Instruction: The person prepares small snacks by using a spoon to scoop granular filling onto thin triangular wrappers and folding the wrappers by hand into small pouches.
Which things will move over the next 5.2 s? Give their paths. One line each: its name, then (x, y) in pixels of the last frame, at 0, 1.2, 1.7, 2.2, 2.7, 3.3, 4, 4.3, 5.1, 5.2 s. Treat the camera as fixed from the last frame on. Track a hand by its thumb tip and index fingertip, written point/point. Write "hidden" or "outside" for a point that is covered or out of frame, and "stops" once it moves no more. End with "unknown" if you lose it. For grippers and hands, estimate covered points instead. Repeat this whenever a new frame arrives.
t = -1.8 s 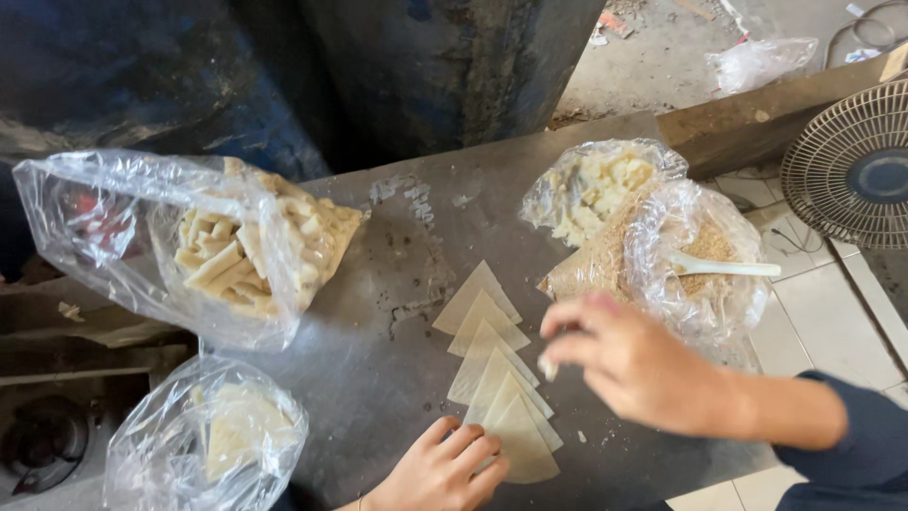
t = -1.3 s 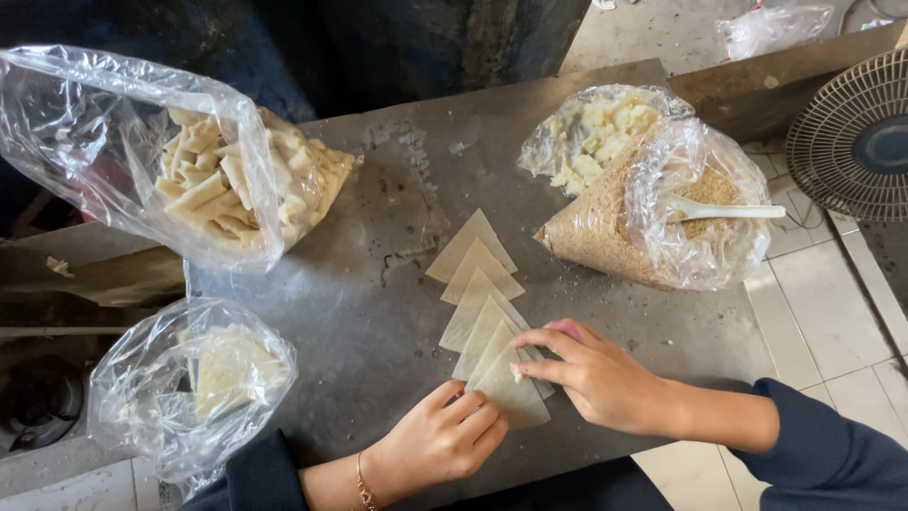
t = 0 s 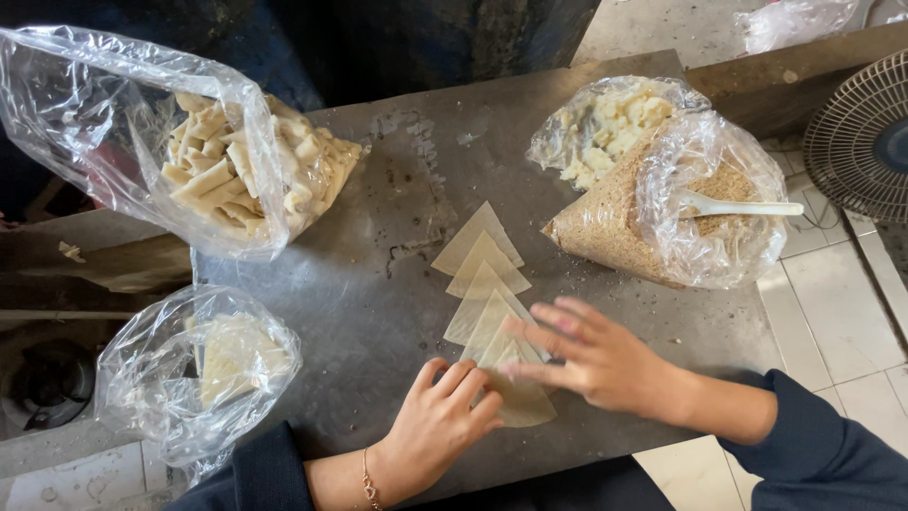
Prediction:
left hand: (494, 427)/(489, 403) (497, 421)/(487, 359) (497, 419)/(487, 359) (495, 421)/(481, 348) (495, 421)/(485, 349) (494, 422)/(469, 326) (498, 424)/(467, 331) (496, 427)/(467, 332) (490, 384)/(470, 314) (474, 361)/(464, 297)
right hand: (558, 355)/(499, 357) (547, 308)/(498, 276) (550, 307)/(492, 297) (604, 225)/(580, 201) (571, 153)/(573, 150) (508, 293)/(500, 276) (542, 277)/(482, 256) (543, 301)/(474, 285) (555, 305)/(490, 277) (550, 305)/(479, 286)

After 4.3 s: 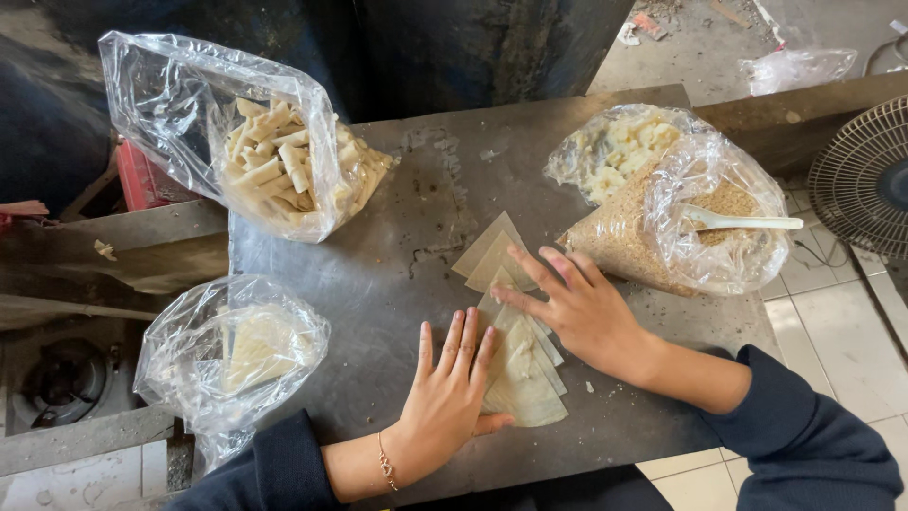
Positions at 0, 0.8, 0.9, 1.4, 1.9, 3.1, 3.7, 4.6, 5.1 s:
left hand: (509, 422)/(486, 329) (506, 378)/(490, 311) (491, 356)/(485, 295) stops
right hand: (558, 302)/(495, 283) (569, 308)/(510, 277) (564, 308)/(499, 286) (565, 301)/(503, 279) (554, 270)/(500, 242) (548, 242)/(512, 205) (545, 237)/(512, 202) (545, 232)/(507, 199) (542, 228)/(505, 197)

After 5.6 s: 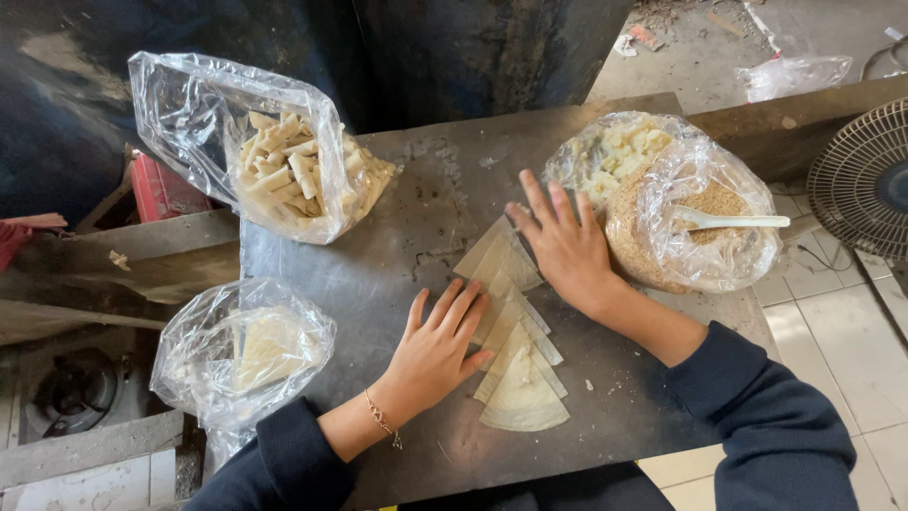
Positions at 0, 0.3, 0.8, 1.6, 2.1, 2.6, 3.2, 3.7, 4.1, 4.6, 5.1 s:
white plastic spoon: (726, 221) (726, 221) (726, 221) (726, 221) (726, 221) (726, 221) (720, 217) (702, 231) (723, 204) (771, 202) (733, 276)
clear plastic bag of wrappers: (244, 358) (244, 358) (244, 358) (244, 358) (244, 358) (244, 358) (244, 358) (244, 358) (244, 358) (238, 355) (351, 346)
clear plastic bag of pale paste: (613, 153) (613, 153) (613, 153) (589, 167) (591, 176) (589, 173) (619, 153) stops
left hand: (490, 352)/(481, 298) (489, 354)/(478, 296) (495, 355)/(484, 298) (571, 126)/(587, 112) (589, 134)/(590, 135) (584, 133)/(587, 136) (602, 226)/(615, 220) (526, 415)/(531, 395) (292, 404)/(230, 383) (298, 370)/(294, 356) (415, 327)/(404, 315)
right hand: (545, 237)/(507, 206) (561, 234)/(526, 208) (594, 236)/(563, 205) (673, 137)/(601, 140) (656, 138)/(602, 145) (680, 100)/(618, 90) (743, 230)/(753, 204) (731, 210)/(717, 203) (788, 198)/(769, 198) (840, 205)/(824, 209) (808, 272)/(787, 273)

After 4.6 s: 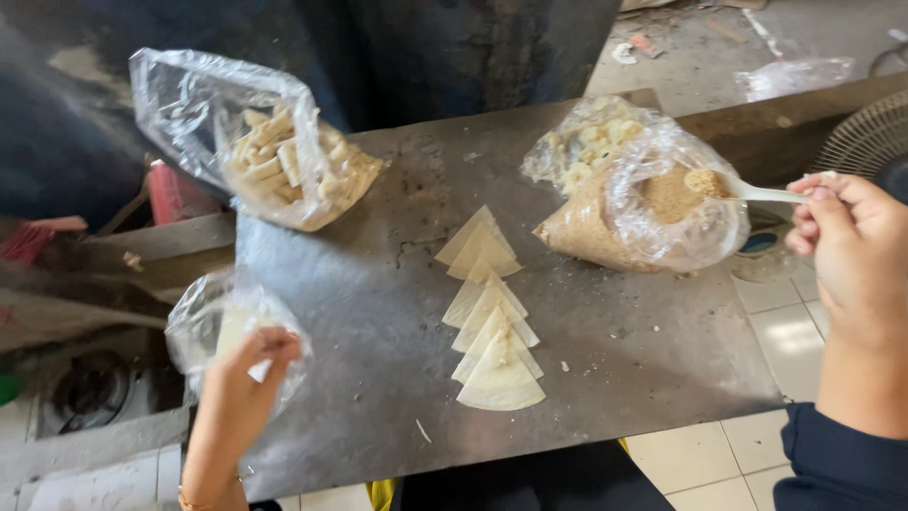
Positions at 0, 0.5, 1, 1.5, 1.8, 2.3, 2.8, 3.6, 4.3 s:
white plastic spoon: (743, 190) (702, 258) (555, 353) (539, 374) (540, 372) (721, 234) (706, 199) stops
clear plastic bag of wrappers: (236, 335) (338, 328) (349, 330) stops
thin triangular wrapper: (501, 379) (501, 379) (501, 379) (501, 379) (513, 381) (517, 374) (520, 373) (518, 372) (512, 364)
left hand: (290, 351)/(287, 338) (396, 308)/(388, 297) (469, 421)/(466, 390) (490, 407)/(484, 386) (489, 407)/(483, 381) (510, 410)/(513, 379) (505, 413)/(516, 388) (510, 403)/(515, 384) (503, 410)/(510, 390)
right hand: (812, 191)/(797, 196) (775, 253)/(755, 256) (600, 333)/(590, 333) (591, 376)/(579, 363) (599, 376)/(583, 364) (802, 251)/(777, 250) (710, 256)/(706, 235) (551, 401)/(549, 368) (537, 400)/(529, 380)

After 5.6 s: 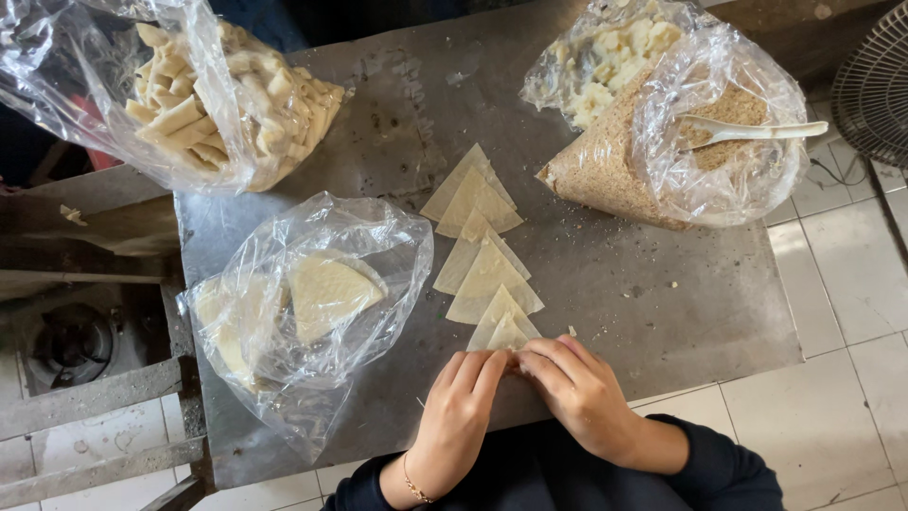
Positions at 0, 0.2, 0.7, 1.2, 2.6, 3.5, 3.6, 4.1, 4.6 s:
thin triangular wrapper: (508, 342) (509, 338) (509, 336) (512, 338) (509, 327) (506, 332) (506, 330) (509, 320) (521, 298)
left hand: (491, 388)/(509, 352) (496, 382)/(504, 350) (490, 383)/(504, 341) (500, 372)/(506, 341) (496, 360)/(504, 334) (495, 353)/(499, 330) (492, 354)/(498, 326) (499, 362)/(500, 312) (505, 362)/(474, 306)
right hand: (530, 369)/(523, 350) (527, 357)/(522, 344) (532, 360)/(516, 338) (535, 366)/(514, 335) (529, 352)/(514, 326) (523, 344)/(516, 317) (532, 350)/(517, 326) (532, 344)/(514, 314) (536, 306)/(532, 288)

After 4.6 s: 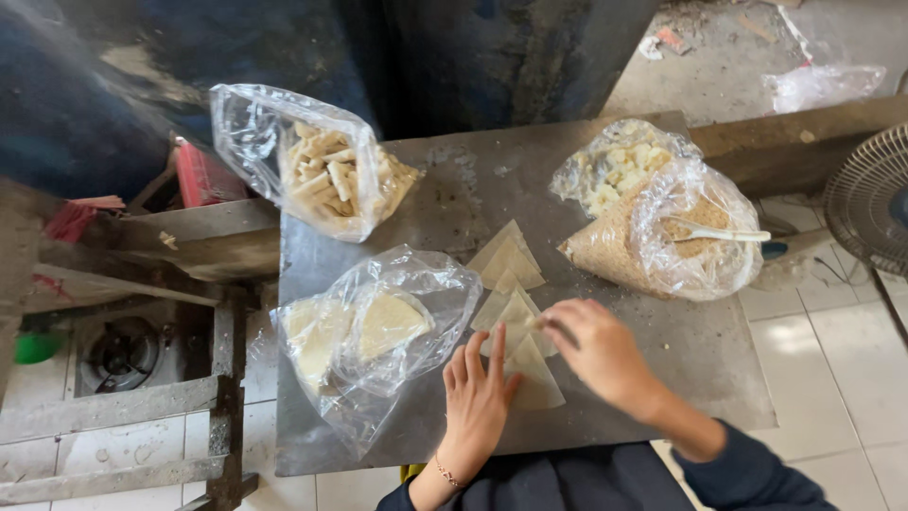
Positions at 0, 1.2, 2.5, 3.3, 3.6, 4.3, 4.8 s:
white plastic spoon: (717, 233) (719, 201) (555, 362) (558, 361) (710, 291) (689, 238) (689, 238)
left hand: (516, 375)/(498, 326) (500, 398)/(499, 389) (501, 391)/(499, 381) (499, 396)/(497, 365) (497, 395)/(495, 365) (490, 392)/(495, 380) (497, 392)/(494, 382)
right hand: (544, 329)/(542, 316) (733, 219)/(733, 205) (596, 357)/(586, 354) (601, 367)/(592, 358) (761, 304)/(746, 301) (561, 389)/(569, 365) (560, 388)/(567, 378)

